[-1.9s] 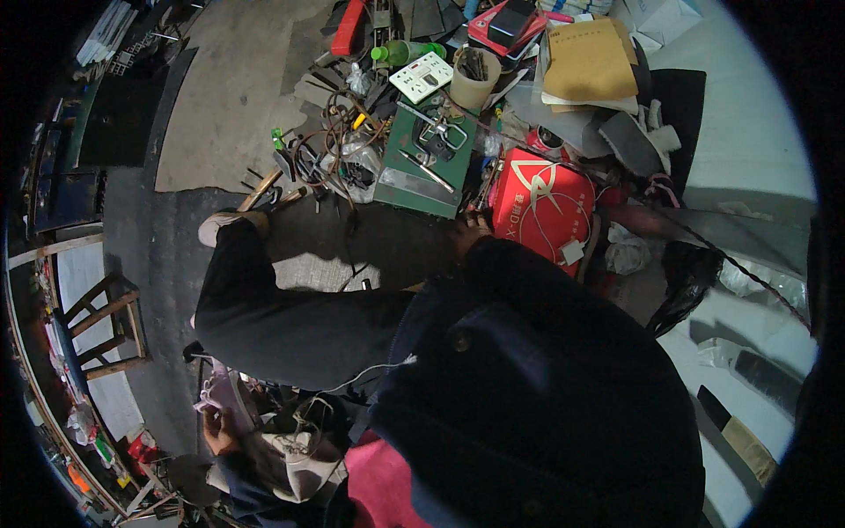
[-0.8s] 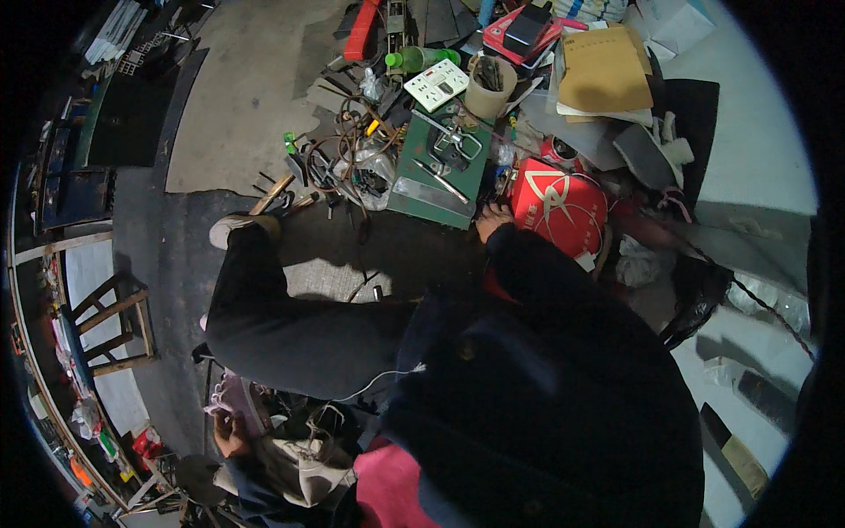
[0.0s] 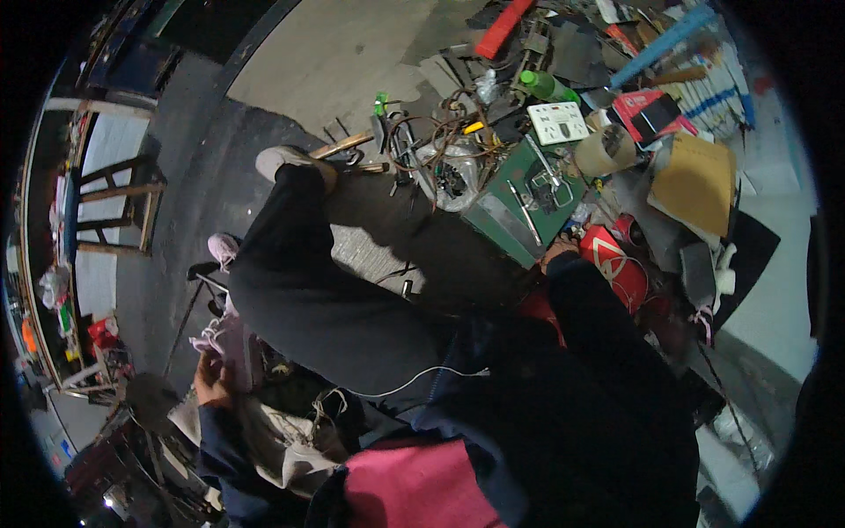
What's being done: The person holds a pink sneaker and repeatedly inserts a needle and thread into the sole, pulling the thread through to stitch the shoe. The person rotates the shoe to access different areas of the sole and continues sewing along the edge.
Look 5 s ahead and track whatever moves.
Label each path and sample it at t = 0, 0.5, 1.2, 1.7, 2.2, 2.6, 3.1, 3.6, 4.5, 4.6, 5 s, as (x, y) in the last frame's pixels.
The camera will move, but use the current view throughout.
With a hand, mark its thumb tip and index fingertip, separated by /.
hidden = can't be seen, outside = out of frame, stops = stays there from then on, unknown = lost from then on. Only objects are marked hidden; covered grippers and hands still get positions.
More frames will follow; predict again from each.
left hand: (224, 361)/(213, 344) (230, 362)/(221, 344) (241, 382)/(222, 357) stops
right hand: (541, 264)/(543, 247) (540, 277)/(543, 262) (462, 204)/(462, 191) (468, 196)/(465, 189) (467, 191)/(466, 186) (465, 192)/(470, 187) (468, 184)/(475, 178) (471, 190)/(479, 182) (459, 191)/(470, 182) (460, 190)/(473, 180) (484, 179)/(493, 173)

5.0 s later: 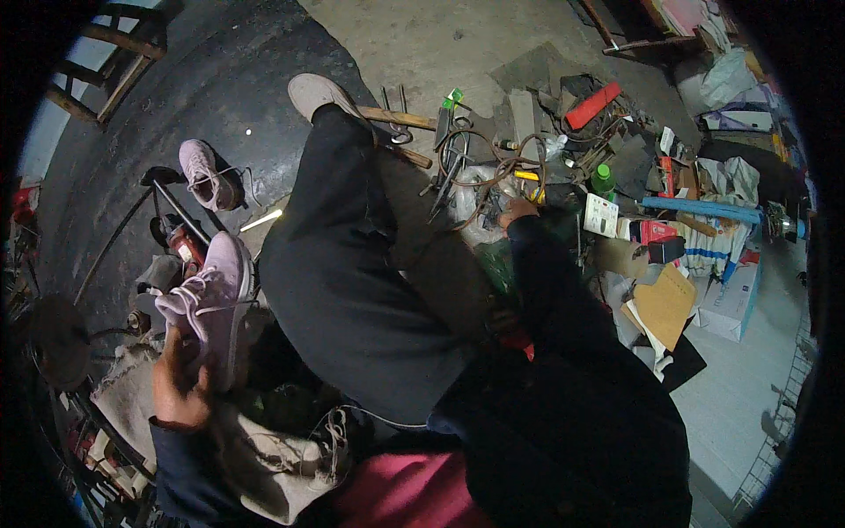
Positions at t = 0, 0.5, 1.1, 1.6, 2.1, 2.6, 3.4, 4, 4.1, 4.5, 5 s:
metal stitching awl: hidden hidden (501, 186) (496, 182) (490, 178) (509, 174) (515, 169) (476, 208) (472, 206) (497, 206) (503, 184)
looped brown cord: (491, 158) (491, 158) (491, 158) (508, 168) (502, 162) (498, 163) (499, 162) (500, 154) stops
right hand: (498, 217)/(505, 215) (531, 201)/(530, 190) (504, 207)/(515, 182) (535, 208)/(542, 192) (497, 191)/(503, 182) (509, 198)/(519, 168) (516, 180)/(517, 167) (476, 224)/(491, 216) (474, 224)/(488, 217) (498, 222)/(504, 214) (512, 193)/(513, 174)

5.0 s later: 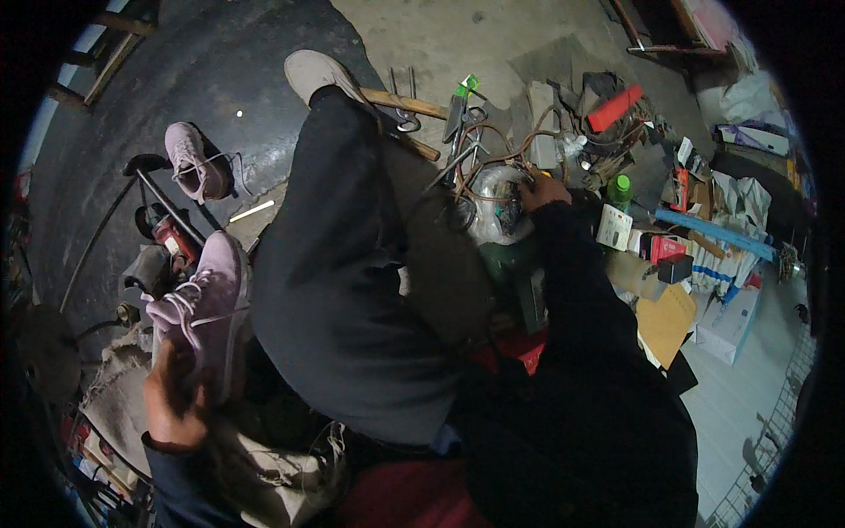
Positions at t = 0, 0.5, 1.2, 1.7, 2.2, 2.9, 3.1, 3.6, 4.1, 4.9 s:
pink sneaker: (209, 310) (210, 308) (202, 308) (208, 303) (141, 286) (85, 447) (103, 417) (94, 408) (92, 406) (115, 443)
metal stitching awl: (513, 180) (520, 157) (445, 199) (450, 189) (397, 276) (273, 487) (264, 434) (392, 468) (706, 421) (492, 490)
beige canvas cloth: (273, 478) (273, 478) (273, 478) (273, 478) (273, 478) (273, 478) (233, 467) (218, 424) (279, 358) (368, 211)
left hand: (195, 385)/(174, 334) (195, 388)/(179, 334) (193, 383)/(170, 330) (195, 380)/(169, 329) (146, 365)/(116, 328) (115, 492)/(91, 454) (136, 462)/(114, 438) (121, 462)/(104, 426) (118, 456)/(102, 417) (160, 480)/(124, 442)
right hand: (523, 192)/(526, 171) (524, 177)/(528, 167) (459, 216)/(461, 199) (461, 212)/(460, 191) (491, 223)/(479, 234) (272, 513)/(274, 471) (255, 460)/(256, 433) (250, 450)/(244, 433) (640, 438)/(627, 427) (440, 496)/(435, 471)

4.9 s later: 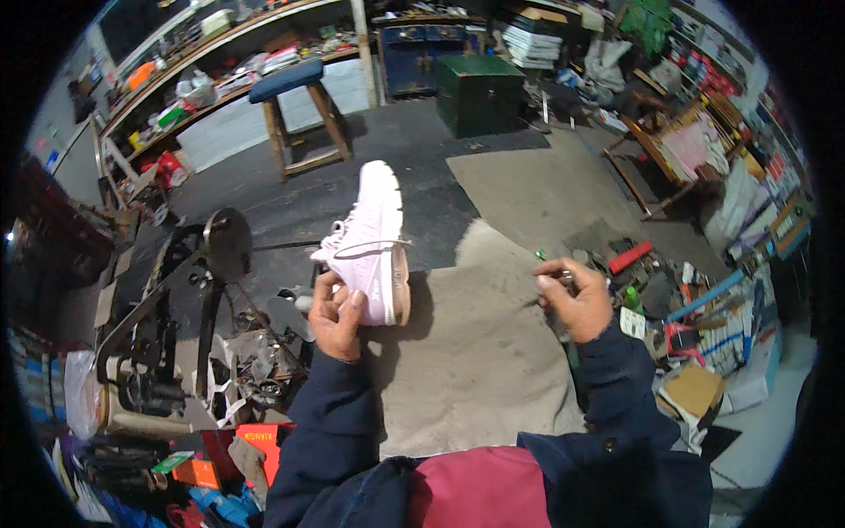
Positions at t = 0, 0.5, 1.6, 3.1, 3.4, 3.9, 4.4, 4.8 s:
pink sneaker: (370, 248) (230, 324) (363, 273) (455, 253) (455, 246) (460, 240) (449, 257) (450, 316)
metal stitching awl: (561, 276) (383, 376) (460, 343) (452, 295) (432, 283) (401, 263) (398, 278) (503, 272)
left hand: (354, 296)/(343, 270) (231, 352)/(221, 336) (366, 333)/(352, 295) (463, 349)/(458, 319) (459, 348)/(460, 318) (458, 338)/(453, 328) (420, 319)/(418, 299) (462, 349)/(454, 332)
right hand: (544, 285)/(540, 280) (388, 401)/(370, 366) (439, 361)/(428, 347) (448, 305)/(443, 285) (442, 311)/(444, 290) (413, 273)/(419, 262) (407, 283)/(408, 268) (508, 276)/(495, 258)

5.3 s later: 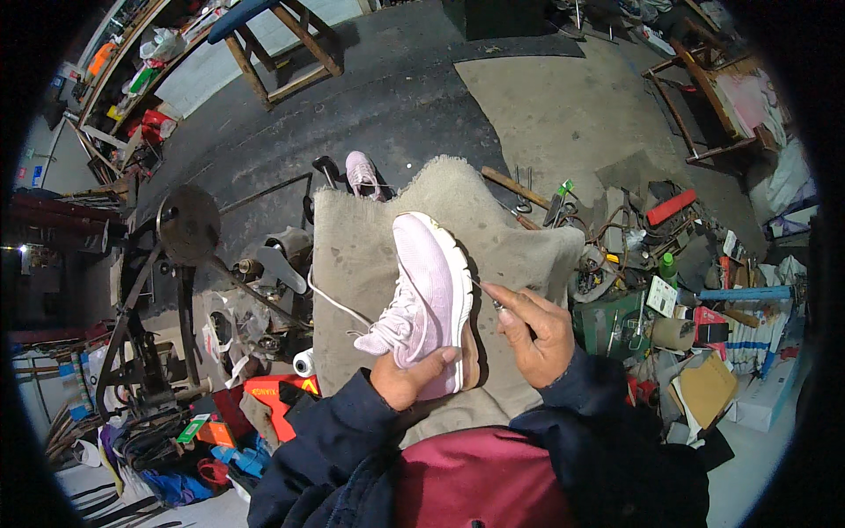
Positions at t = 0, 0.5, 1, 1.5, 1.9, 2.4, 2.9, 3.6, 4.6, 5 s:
metal stitching awl: (495, 302) (496, 305) (484, 306) (490, 308) (495, 306) (512, 288) (506, 262) (492, 251) (512, 247) (509, 253)
left hand: (450, 352)/(449, 325) (449, 354)/(447, 322) (425, 343)/(433, 300) (437, 351)/(441, 313) (444, 351)/(444, 320) (434, 370)/(437, 330) (439, 368)/(440, 318) (440, 365)/(438, 318) (426, 368)/(436, 309) (426, 365)/(437, 303)
right hand: (505, 316)/(493, 285) (507, 316)/(492, 289) (497, 318)/(478, 288) (503, 318)/(484, 285) (504, 316)/(487, 288) (512, 307)/(499, 288) (519, 277)/(502, 249) (526, 268)/(497, 242) (538, 263)/(508, 238) (535, 265)/(513, 246)

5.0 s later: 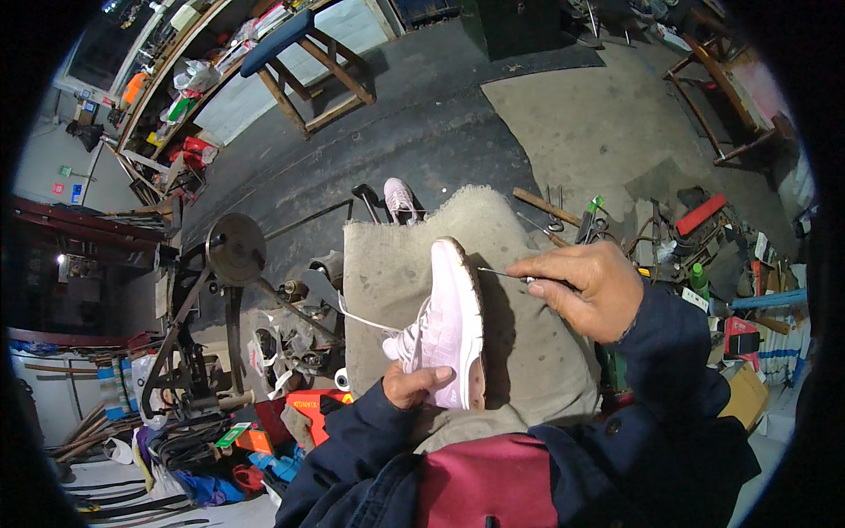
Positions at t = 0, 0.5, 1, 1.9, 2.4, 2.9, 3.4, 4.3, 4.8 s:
pink sneaker: (446, 323) (447, 338) (453, 336) (459, 330) (458, 328) (460, 328) (463, 324) (472, 311) (489, 301)
metal stitching awl: (518, 277) (518, 333) (518, 341) (510, 323) (508, 319) (512, 318) (515, 319) (510, 324) (531, 310)
left hand: (446, 379)/(460, 323) (452, 385)/(452, 346) (462, 376)/(464, 338) (474, 392)/(471, 344) (470, 381)/(464, 333) (481, 390)/(474, 335) (474, 386)/(479, 350) (492, 372)/(492, 319) (514, 363)/(503, 313)
right hand: (542, 287)/(521, 270) (530, 342)/(513, 326) (528, 352)/(510, 330) (522, 328)/(502, 318) (526, 323)/(499, 313) (525, 322)/(507, 314) (524, 323)/(517, 316) (504, 317)/(509, 318) (525, 303)/(535, 305)

